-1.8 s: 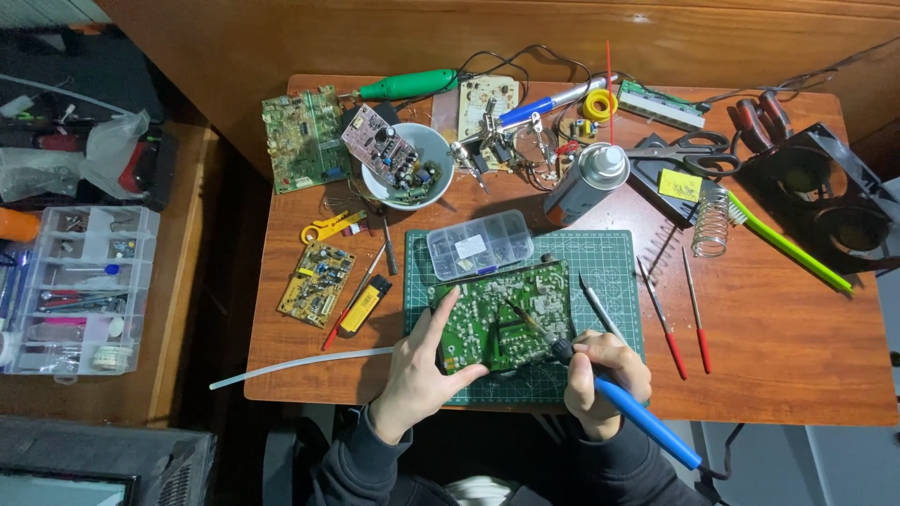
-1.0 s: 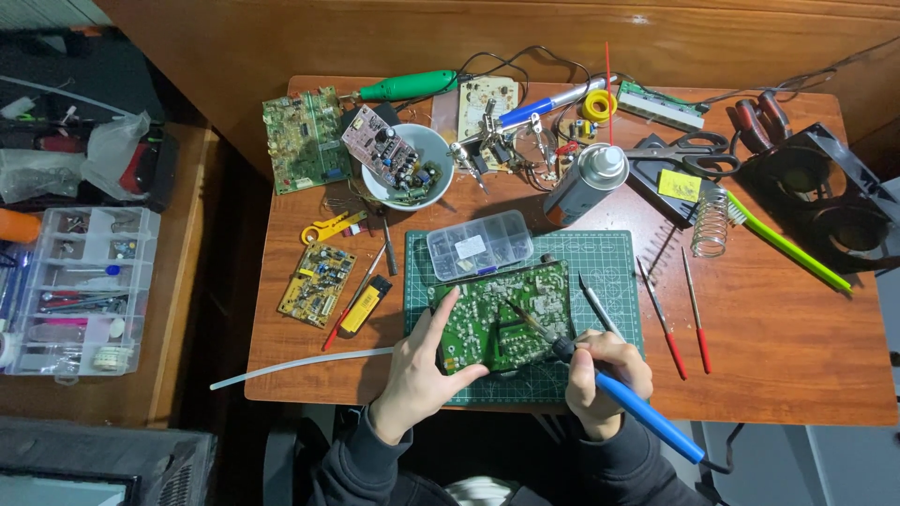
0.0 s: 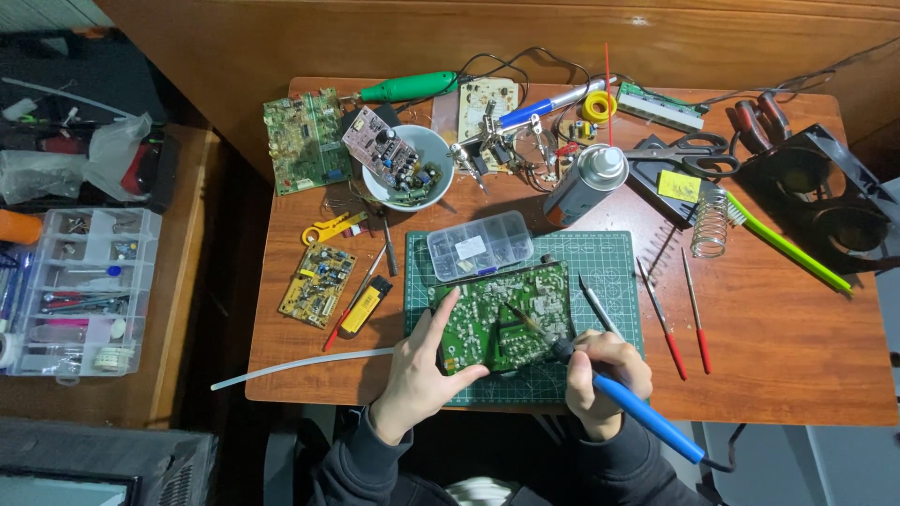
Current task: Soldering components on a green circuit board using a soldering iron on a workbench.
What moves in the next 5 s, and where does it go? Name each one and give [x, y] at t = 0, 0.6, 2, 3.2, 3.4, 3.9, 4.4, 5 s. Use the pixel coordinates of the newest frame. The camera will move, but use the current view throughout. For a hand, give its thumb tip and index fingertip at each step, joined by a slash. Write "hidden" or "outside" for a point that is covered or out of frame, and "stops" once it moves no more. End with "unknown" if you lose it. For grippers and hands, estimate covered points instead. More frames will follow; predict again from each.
blue-handled soldering iron: [605, 384] [598, 387] [600, 385] [595, 387] [591, 386] stops
right hand: [578, 353]/[582, 356] [571, 351]/[577, 361] [572, 355]/[578, 357] [570, 354]/[573, 359] [563, 353]/[570, 359] [563, 353]/[569, 359] stops

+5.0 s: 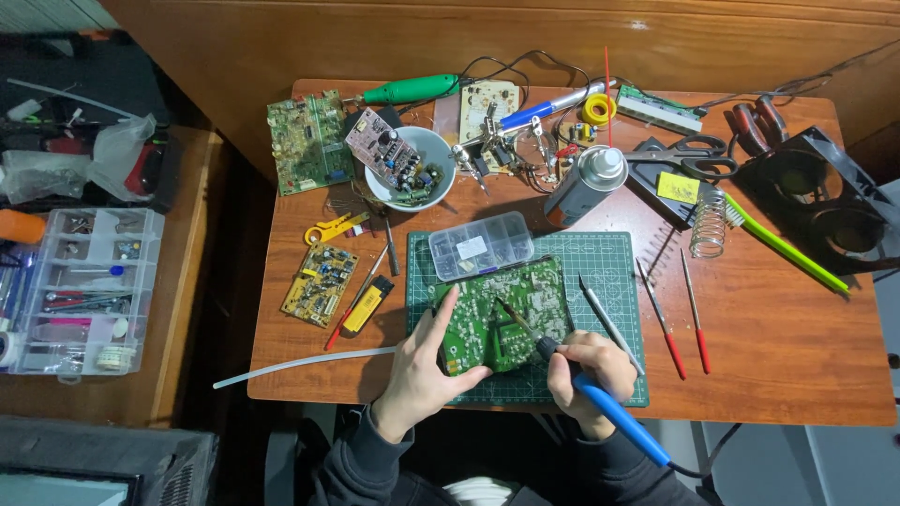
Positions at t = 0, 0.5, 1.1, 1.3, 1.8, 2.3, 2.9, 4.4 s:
blue-handled soldering iron: [585, 382] [589, 387] [599, 385] [597, 384] [603, 380] [602, 381] [601, 378] [592, 385]
right hand: [556, 351]/[562, 357] [564, 354]/[568, 361] [577, 353]/[582, 361] [570, 353]/[576, 359] [576, 345]/[583, 358] [576, 347]/[582, 359] [573, 343]/[581, 358] [565, 354]/[570, 362]

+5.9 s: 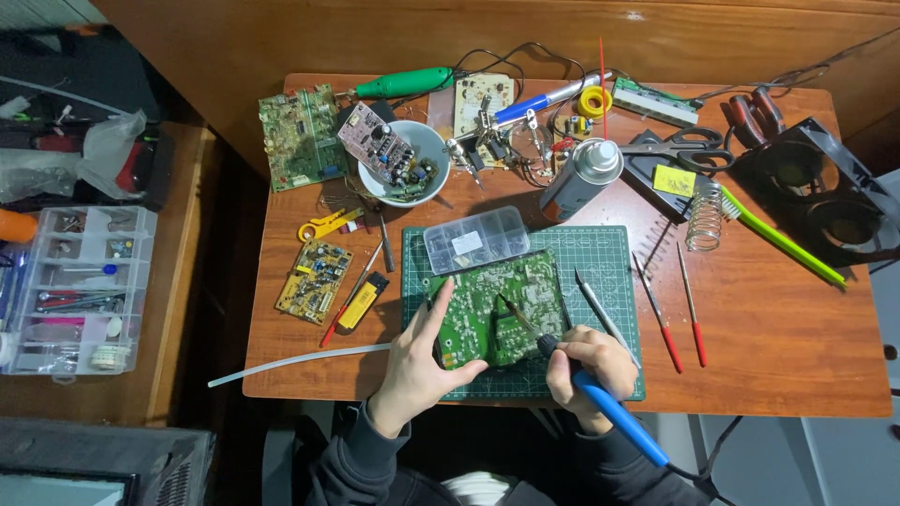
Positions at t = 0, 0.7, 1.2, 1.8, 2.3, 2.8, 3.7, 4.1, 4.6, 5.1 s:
right hand: [557, 347]/[561, 356] [566, 348]/[571, 356] [573, 348]/[576, 353] [579, 349]/[580, 352] [563, 354]/[565, 361] [560, 354]/[563, 364] [558, 355]/[563, 362] [572, 355]/[576, 362] [564, 356]/[565, 360] [558, 355]/[560, 359]

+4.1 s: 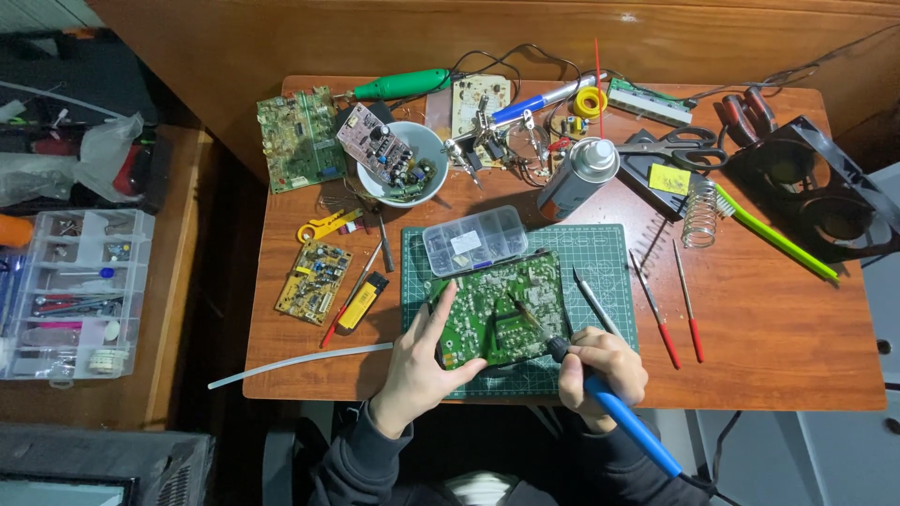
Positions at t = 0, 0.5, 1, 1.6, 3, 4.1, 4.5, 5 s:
right hand: [571, 351]/[575, 358] [563, 352]/[564, 357] [557, 351]/[560, 356] [562, 354]/[564, 355] [563, 350]/[565, 355] [561, 354]/[562, 354] [562, 354]/[564, 357] [555, 356]/[557, 358]

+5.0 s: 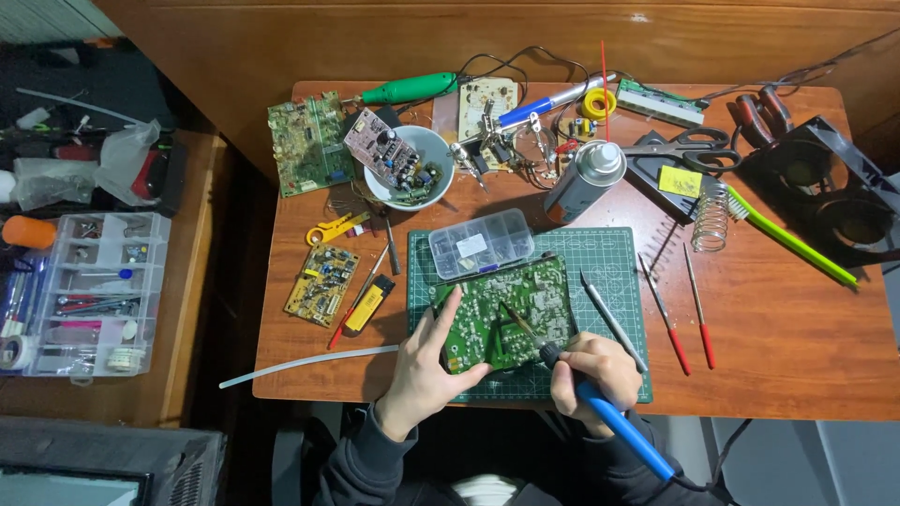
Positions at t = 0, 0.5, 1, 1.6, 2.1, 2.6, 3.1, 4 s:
right hand: [560, 361]/[562, 364] [557, 361]/[561, 364] [564, 359]/[564, 361] [569, 355]/[569, 359] [572, 355]/[574, 361] [573, 360]/[574, 362] [569, 356]/[570, 362] [575, 351]/[578, 358]

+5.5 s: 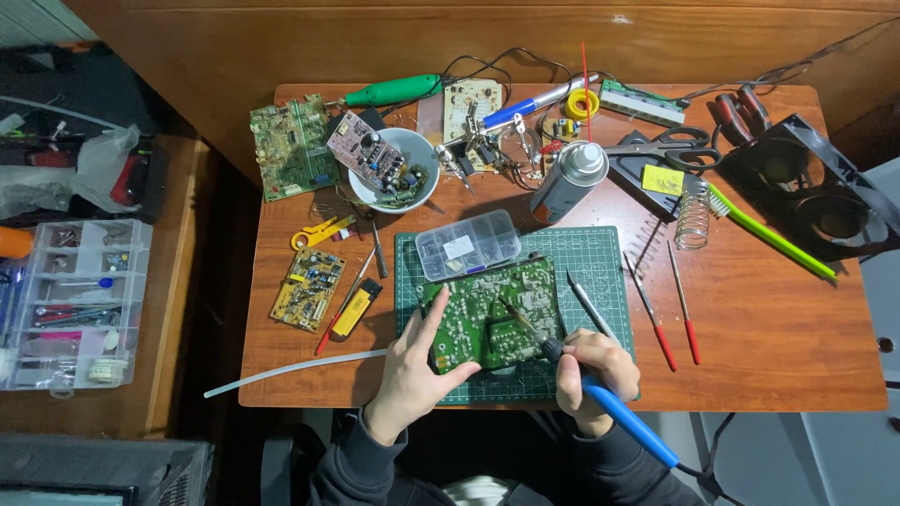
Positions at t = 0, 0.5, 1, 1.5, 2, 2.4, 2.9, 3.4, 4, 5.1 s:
right hand: [568, 351]/[570, 358] [570, 349]/[571, 356] [568, 350]/[570, 359] [567, 352]/[569, 357] [557, 353]/[560, 360] [563, 356]/[563, 362] [553, 355]/[555, 362] [551, 357]/[552, 363] [557, 360]/[558, 364] [583, 349]/[581, 355]

